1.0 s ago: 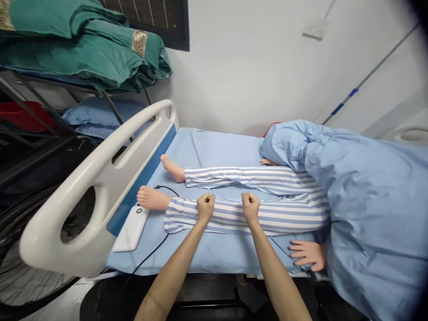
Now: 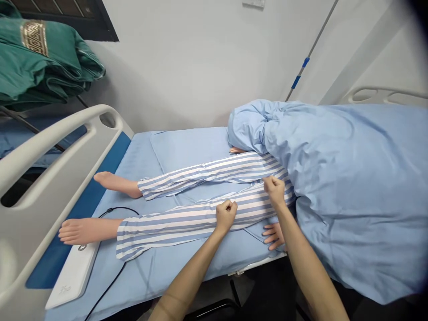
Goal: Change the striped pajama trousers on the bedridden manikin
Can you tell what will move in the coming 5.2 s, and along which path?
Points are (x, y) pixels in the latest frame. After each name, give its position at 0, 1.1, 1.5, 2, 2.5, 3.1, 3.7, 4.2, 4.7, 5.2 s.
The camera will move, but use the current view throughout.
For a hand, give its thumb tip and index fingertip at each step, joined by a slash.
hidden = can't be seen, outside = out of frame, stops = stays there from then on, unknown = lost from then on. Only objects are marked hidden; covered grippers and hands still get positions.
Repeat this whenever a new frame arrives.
left hand: (233, 201)/(227, 211) (183, 211)/(180, 225) (140, 213)/(134, 226) (171, 202)/(170, 213) (208, 198)/(206, 208) (243, 193)/(239, 201) (209, 217)/(208, 225) (136, 229)/(137, 234) (148, 187)/(150, 189) (150, 179)/(153, 180)
right hand: (261, 179)/(268, 189) (228, 214)/(236, 225) (168, 214)/(179, 222) (196, 196)/(204, 205) (229, 188)/(235, 197) (261, 174)/(267, 184) (263, 181)/(268, 188) (256, 185)/(261, 190) (197, 181)/(197, 183) (190, 176)/(189, 180)

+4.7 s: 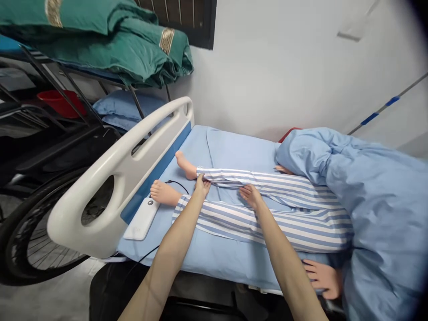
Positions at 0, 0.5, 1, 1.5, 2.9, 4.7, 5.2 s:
manikin's right leg in striped pajamas: (247, 179) (248, 178) (254, 169) (262, 158) (251, 168) (244, 176) (255, 155)
right hand: (247, 185)/(246, 187) (239, 178)/(237, 181) (236, 192)/(238, 191) (238, 202)/(239, 203) (257, 170)/(254, 169) (249, 175)/(248, 174) (268, 161)/(262, 158)

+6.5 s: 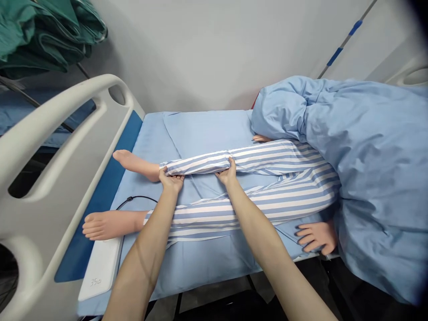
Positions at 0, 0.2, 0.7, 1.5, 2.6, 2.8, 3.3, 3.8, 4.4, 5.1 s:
manikin's right leg in striped pajamas: (224, 160) (223, 161) (233, 169) stops
manikin's left leg in striped pajamas: (221, 214) (221, 214) (221, 214) (228, 214) (225, 207) (235, 201) (242, 202) (228, 214) (241, 203) (233, 211)
left hand: (168, 167)/(172, 165) (174, 170)/(173, 168) (170, 216)/(168, 212) (166, 219)/(166, 218) (149, 212)/(146, 209) (141, 200)/(139, 197) (132, 199)/(127, 196) (163, 231)/(158, 230) (107, 239)/(119, 219) (126, 238)/(126, 232)
right hand: (228, 158)/(223, 158) (227, 160)/(224, 159) (226, 188)/(228, 185) (223, 229)/(223, 230) (229, 223)/(222, 217) (269, 211)/(259, 204) (276, 208)/(265, 203) (259, 218)/(252, 212) (280, 208)/(265, 201) (274, 211)/(261, 207)

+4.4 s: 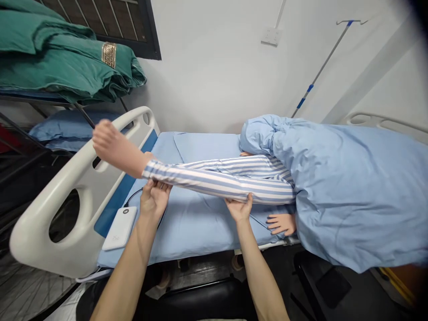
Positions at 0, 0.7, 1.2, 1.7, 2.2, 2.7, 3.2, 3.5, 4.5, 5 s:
manikin's left leg in striped pajamas: (221, 185) (216, 191) (215, 206) (219, 183) (215, 191) (212, 204) (214, 206) (215, 206) stops
left hand: (153, 178)/(155, 176) (155, 188)/(154, 186) (164, 212)/(162, 209) (149, 178)/(156, 173) (150, 192)/(153, 186) (162, 212)/(160, 210) (164, 212)/(165, 213) (159, 216)/(157, 223) (159, 218)/(156, 223) (154, 226)/(151, 223)
right hand: (248, 192)/(239, 189) (244, 195)/(236, 194) (237, 206)/(233, 204) (252, 190)/(242, 188) (246, 195)/(238, 193) (235, 206)/(232, 203) (238, 210)/(233, 204) (242, 212)/(235, 206) (236, 208)/(232, 206) (226, 224)/(227, 225)

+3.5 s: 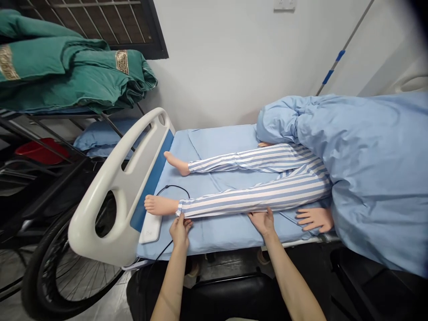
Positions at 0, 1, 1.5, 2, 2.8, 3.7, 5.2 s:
manikin's right leg in striped pajamas: (237, 160) (237, 160) (237, 160) (237, 160) (231, 158) (247, 132) (233, 154)
manikin's left leg in striped pajamas: (237, 201) (239, 197) (242, 173) stops
left hand: (185, 211)/(183, 219) (185, 214)/(183, 218) (181, 221)/(178, 218) (195, 178)/(196, 171) (195, 171)/(195, 165) (210, 160)/(206, 155) (194, 166)/(193, 159)
right hand: (267, 206)/(259, 200) (261, 202)/(256, 200) (251, 219)/(251, 220) (238, 173)/(237, 164) (240, 167)/(233, 156) (259, 137)/(249, 123) (241, 164)/(235, 149)

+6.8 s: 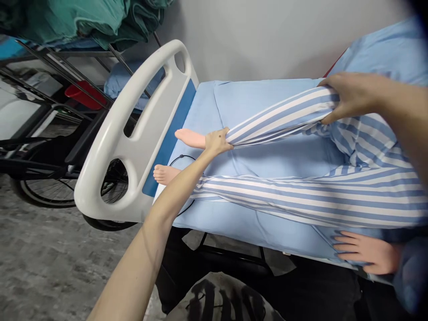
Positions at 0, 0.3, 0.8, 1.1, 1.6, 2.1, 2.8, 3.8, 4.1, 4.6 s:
manikin's right leg in striped pajamas: (301, 109) (279, 126) (274, 134) (286, 117) (309, 104) (299, 110) (270, 133) (270, 139) stops
manikin's left leg in striped pajamas: (284, 196) (284, 196) (284, 196) (284, 196) (284, 196) (284, 196) (284, 196) (284, 196) (284, 196) (256, 222)
left hand: (232, 146)/(228, 134) (217, 144)/(214, 133) (211, 141)/(210, 131) (222, 140)/(217, 129) (237, 141)/(234, 130) (229, 142)/(227, 129) (214, 135)/(212, 126) (203, 139)/(206, 125) (205, 178)/(215, 163) (200, 187)/(211, 177)

